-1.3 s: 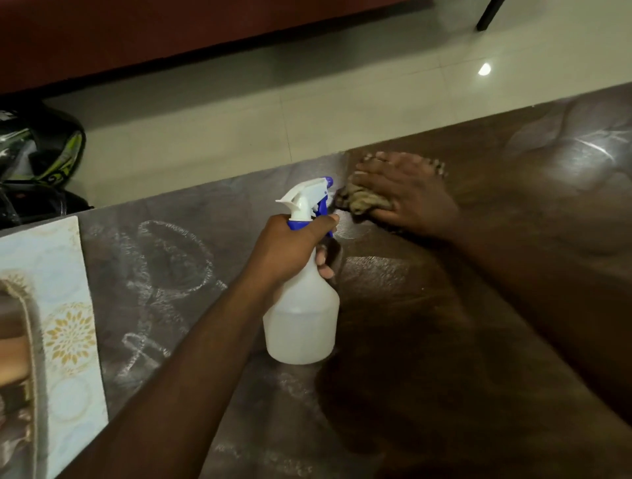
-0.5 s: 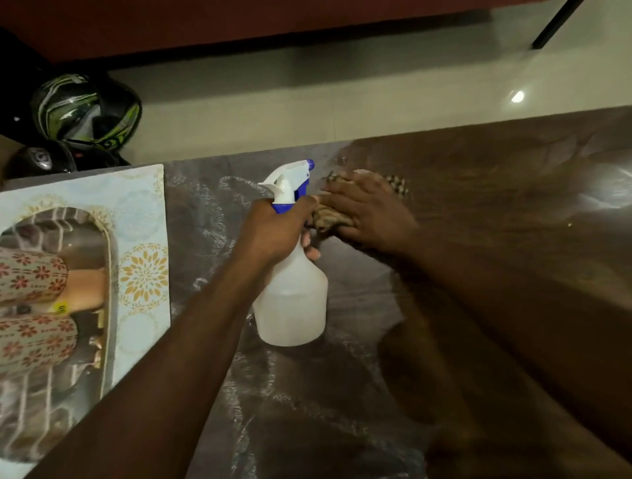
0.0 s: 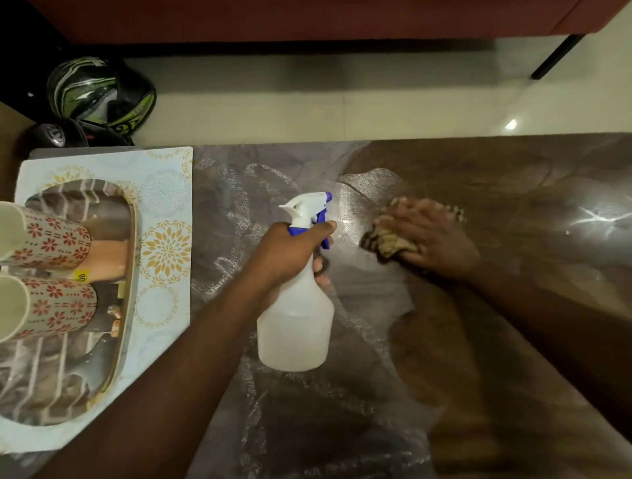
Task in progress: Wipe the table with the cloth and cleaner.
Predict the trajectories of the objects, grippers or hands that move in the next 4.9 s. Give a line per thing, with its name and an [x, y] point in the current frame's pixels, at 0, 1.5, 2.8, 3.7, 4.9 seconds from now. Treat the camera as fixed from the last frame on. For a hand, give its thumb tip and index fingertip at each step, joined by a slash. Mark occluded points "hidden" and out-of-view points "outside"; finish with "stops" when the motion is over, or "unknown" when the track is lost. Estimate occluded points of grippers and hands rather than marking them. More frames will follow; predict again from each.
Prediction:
white spray bottle with blue trigger: [297, 298] outside outside [224, 302] [216, 251]
checkered cloth: [408, 230] [437, 390] [355, 417] [345, 228] [316, 167]
left hand: [333, 224]/[329, 246] [341, 478]/outside [230, 440]/[222, 463] [260, 237]/[258, 257] [235, 199]/[237, 212]
right hand: [390, 246]/[378, 215] [391, 395]/[406, 358] [330, 411]/[353, 377] [310, 230]/[324, 205] [280, 173]/[291, 151]

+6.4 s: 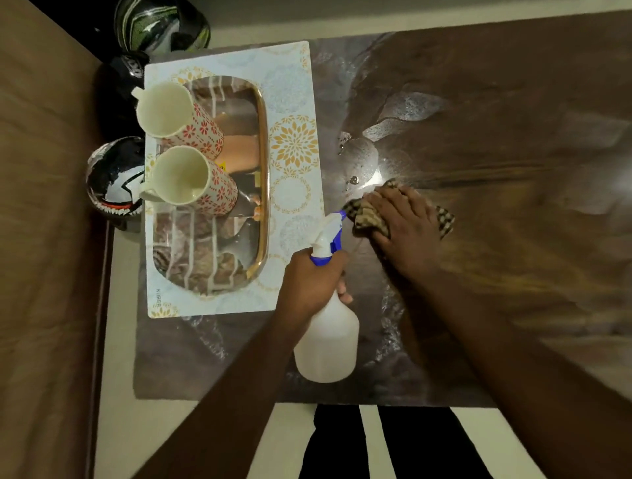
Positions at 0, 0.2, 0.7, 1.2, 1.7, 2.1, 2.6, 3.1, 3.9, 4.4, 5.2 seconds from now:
white spray bottle with blue trigger: [326, 314] [321, 341] [316, 396] [321, 450] [331, 408] [318, 313] [310, 248] [320, 165] [330, 147] [344, 145] [409, 172]
checkered cloth: [397, 214] [380, 270] [391, 338] [417, 368] [418, 332] [386, 290] [358, 154] [350, 68] [358, 45] [375, 85] [480, 243]
left hand: [341, 258]/[343, 271] [339, 284]/[341, 304] [335, 337]/[337, 350] [330, 384]/[337, 390] [339, 338]/[344, 346] [327, 256]/[333, 262] [313, 199]/[320, 207] [323, 124]/[328, 136] [335, 103]/[340, 114] [342, 102]/[346, 109] [411, 141]/[400, 126]
right hand: [373, 224]/[378, 194] [355, 282]/[348, 251] [374, 341]/[365, 305] [389, 366]/[392, 330] [378, 324]/[383, 288] [356, 289]/[355, 254] [336, 167]/[340, 141] [333, 99]/[336, 74] [334, 79]/[336, 54] [351, 114]/[346, 91] [450, 272]/[442, 233]

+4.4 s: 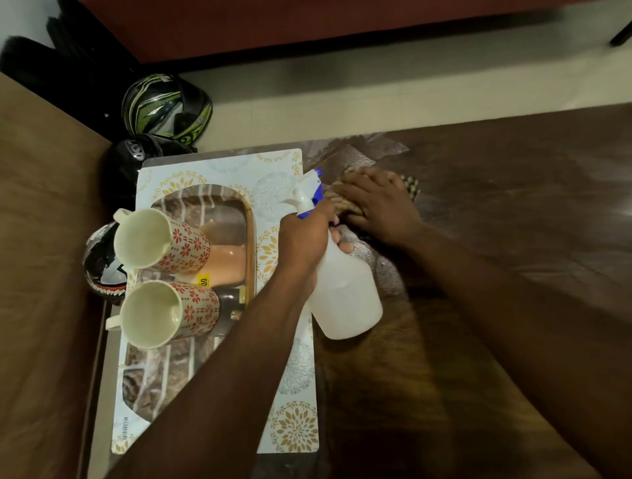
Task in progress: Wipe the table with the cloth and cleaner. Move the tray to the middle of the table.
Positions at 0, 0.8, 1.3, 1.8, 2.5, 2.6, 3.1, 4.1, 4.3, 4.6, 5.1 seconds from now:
white spray bottle with blue trigger: [336, 267] [369, 319] [453, 337] outside outside outside outside stops
checkered cloth: [367, 194] [474, 358] [527, 407] outside outside outside outside stops
shiny metal tray: [188, 296] [188, 296] [188, 296] [188, 296] [188, 296] [188, 296] [188, 296] [188, 296] [200, 303] stops
cream mug with red flowers: [161, 242] [161, 242] [161, 242] [161, 242] [161, 242] [161, 242] [161, 242] [161, 242] [161, 242] [161, 239] [172, 235]
cream mug with red flowers: [168, 312] [168, 312] [168, 312] [168, 312] [168, 312] [168, 312] [168, 312] [168, 312] [168, 312] [172, 309] [183, 305]
left hand: [333, 214]/[337, 222] [410, 279]/[396, 278] [563, 342]/[493, 293] outside outside outside outside [85, 353]/[76, 331] [127, 338]/[111, 321] [135, 333]/[115, 321] [145, 318]/[134, 309]
right hand: [344, 212]/[339, 187] [468, 394]/[454, 346] [546, 449]/[531, 400] outside outside outside outside [248, 293]/[254, 263] [244, 290]/[257, 250] [246, 295]/[269, 287] [257, 299]/[276, 289]

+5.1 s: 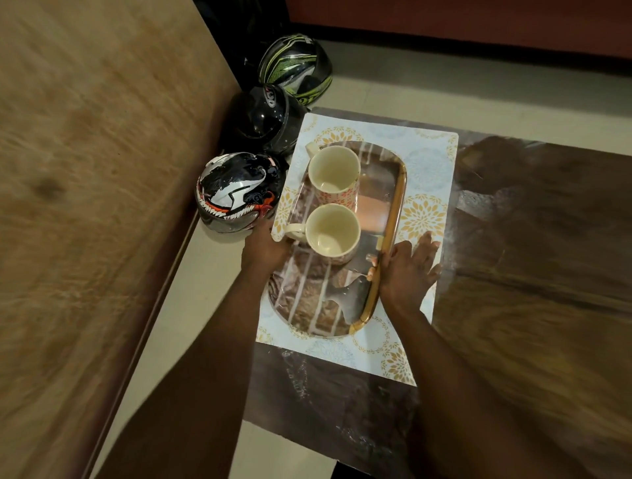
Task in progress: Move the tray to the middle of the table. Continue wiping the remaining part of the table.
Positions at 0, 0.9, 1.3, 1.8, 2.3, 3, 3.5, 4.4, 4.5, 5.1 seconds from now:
white spray bottle with blue trigger: outside outside outside outside outside outside outside [298, 413] [288, 388] [214, 290]
checkered cloth: outside outside outside outside outside outside outside [437, 308] [416, 290] [348, 267]
shiny metal tray: [338, 240] [574, 304] outside outside stops
pale floral placemat: [357, 247] [588, 306] outside outside stops
cream mug with red flowers: [335, 176] [592, 230] outside outside stops
cream mug with red flowers: [333, 234] [597, 303] outside outside outside stops
left hand: [293, 235]/[281, 226] [511, 281]/[486, 270] outside outside outside outside unknown
right hand: [391, 251]/[403, 248] outside outside outside outside outside unknown

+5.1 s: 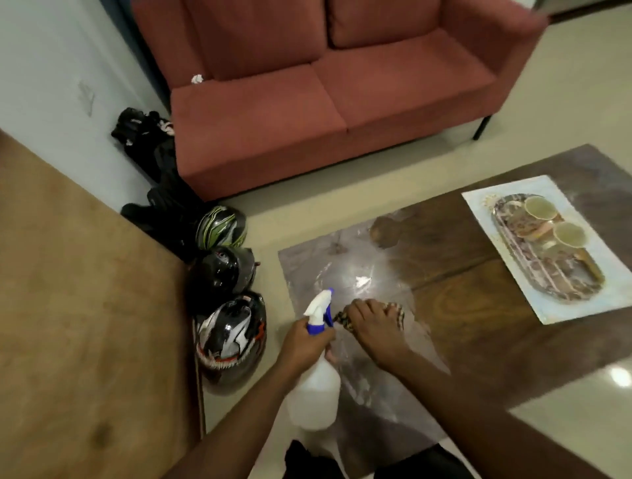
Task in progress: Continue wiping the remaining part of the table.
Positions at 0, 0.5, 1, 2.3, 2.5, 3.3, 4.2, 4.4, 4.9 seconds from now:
white spray bottle with blue trigger: [315, 372] [318, 337] [340, 281] [336, 268] [338, 269] [350, 287] [367, 351] [369, 356] [380, 374]
checkered cloth: [370, 317] [396, 314] [382, 300] [416, 235] [386, 246] [403, 289] [439, 333] [414, 347] [435, 387]
left hand: [331, 336]/[329, 337] [338, 299]/[342, 293] [357, 254]/[359, 254] [357, 243]/[358, 246] [359, 239]/[359, 248] [367, 259]/[367, 263] [387, 318]/[389, 324] [386, 325]/[387, 332] [405, 346]/[405, 353]
right hand: [356, 332]/[350, 314] [376, 310]/[371, 282] [375, 296]/[375, 288] [396, 217]/[403, 212] [374, 239]/[376, 229] [390, 278]/[393, 267] [423, 322]/[428, 312] [394, 342]/[396, 330] [420, 374]/[425, 359]

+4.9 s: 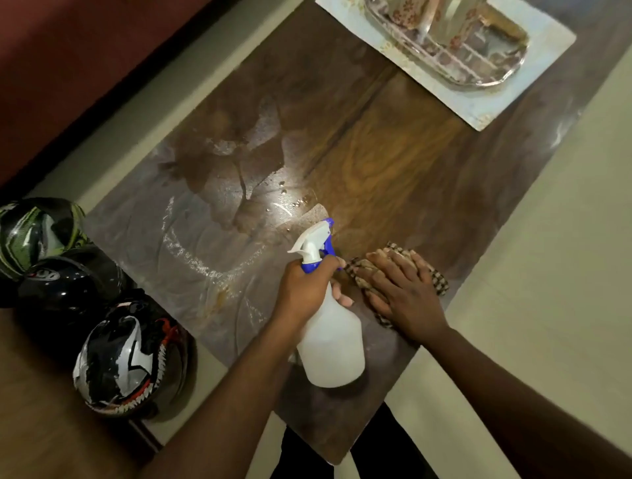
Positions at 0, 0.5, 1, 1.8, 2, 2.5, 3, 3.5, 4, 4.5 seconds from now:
white spray bottle with blue trigger: [325, 316] [364, 330] [330, 352] [233, 366] [208, 349] [152, 309] [131, 295] [115, 303] [120, 333] [148, 355]
checkered cloth: [397, 279] [443, 268] [390, 316] [285, 298] [278, 234] [193, 235] [189, 191] [148, 183] [154, 251] [247, 246]
left hand: [332, 262]/[338, 270] [378, 277]/[384, 282] [330, 304]/[335, 313] [218, 294]/[237, 312] [196, 274]/[218, 292] [130, 248]/[151, 268] [102, 233]/[131, 249] [76, 247]/[108, 261] [97, 278]/[111, 292] [134, 309]/[135, 319]
right hand: [373, 281]/[370, 258] [418, 262]/[423, 244] [362, 335]/[355, 313] [266, 313]/[257, 293] [241, 247]/[241, 224] [167, 264]/[164, 243] [167, 196]/[167, 178] [116, 197]/[117, 179] [141, 274]/[133, 256] [225, 258]/[227, 238]

